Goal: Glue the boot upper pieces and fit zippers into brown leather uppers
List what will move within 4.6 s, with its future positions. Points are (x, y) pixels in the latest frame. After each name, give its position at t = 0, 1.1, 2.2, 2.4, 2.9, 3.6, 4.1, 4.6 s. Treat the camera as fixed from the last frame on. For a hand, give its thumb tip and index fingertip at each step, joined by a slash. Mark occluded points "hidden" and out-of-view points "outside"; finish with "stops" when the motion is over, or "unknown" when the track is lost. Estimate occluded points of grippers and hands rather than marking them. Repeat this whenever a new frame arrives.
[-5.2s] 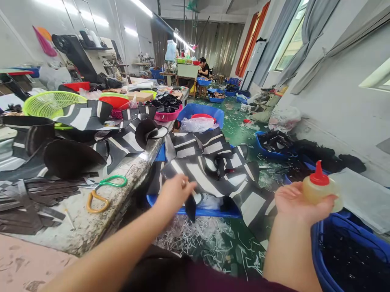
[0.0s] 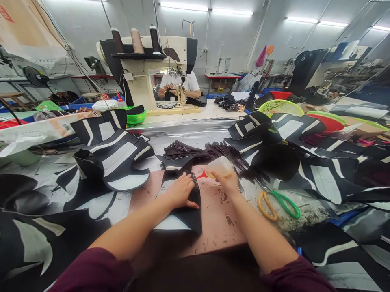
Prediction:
glue bottle with red nozzle: (218, 169) (234, 225) (331, 239) (311, 214) (235, 171) (238, 176) (259, 196) (272, 211)
black boot upper piece with white patches: (178, 200) (181, 199) (179, 198) (178, 197) (172, 194) (172, 195) (171, 192) (172, 189)
left hand: (198, 209)/(193, 188) (195, 218)/(194, 188) unknown
right hand: (211, 171)/(217, 167) (229, 222)/(233, 214) (311, 230)/(300, 220) (287, 206)/(278, 198) (222, 170)/(229, 165) (225, 177)/(229, 173) (243, 196)/(244, 192) (256, 209)/(257, 201)

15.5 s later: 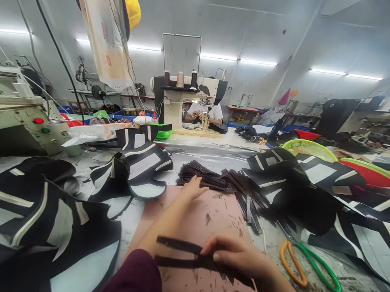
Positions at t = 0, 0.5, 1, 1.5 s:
dark brown zipper: (198, 256) (217, 273) (219, 267) (219, 266)
left hand: (205, 187)/(201, 179) (205, 277)/(208, 277) (210, 261)/(209, 266) (199, 262)/(194, 268)
right hand: (210, 257)/(202, 251) (223, 265)/(215, 261) outside/(218, 268) outside/(214, 266)

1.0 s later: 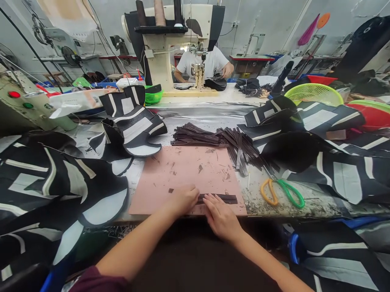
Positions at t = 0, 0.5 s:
left hand: (197, 195)/(196, 199) (187, 197)/(184, 201)

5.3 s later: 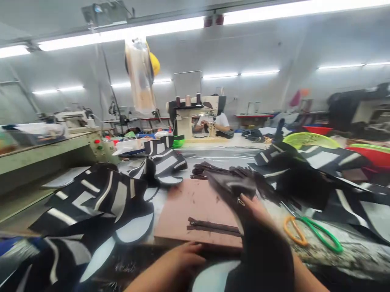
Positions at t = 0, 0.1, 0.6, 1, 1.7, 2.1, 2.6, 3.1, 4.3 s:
dark brown zipper: (214, 228) (214, 228) (214, 228) (214, 228) (219, 220) (218, 223) (218, 223) (218, 224) (219, 226)
brown leather boot upper with buckle: (253, 231) (228, 223) (279, 285) (234, 291) (212, 274) (204, 255) (203, 251) (202, 248) (211, 251)
left hand: (201, 255)/(206, 249) (188, 227)/(197, 221) (240, 263)/(234, 254) (212, 291)/(206, 289) (194, 227)/(198, 222) (191, 236)/(194, 234) (191, 236)/(194, 241) (191, 238)/(194, 241) (207, 255)/(205, 235)
right hand: (242, 193)/(235, 192) (253, 188)/(250, 184) (279, 232)/(268, 224) (264, 291)/(254, 286) (214, 257)/(219, 269) (210, 240)/(210, 248) (207, 234)/(212, 240) (209, 234)/(214, 240) (213, 232)/(221, 235)

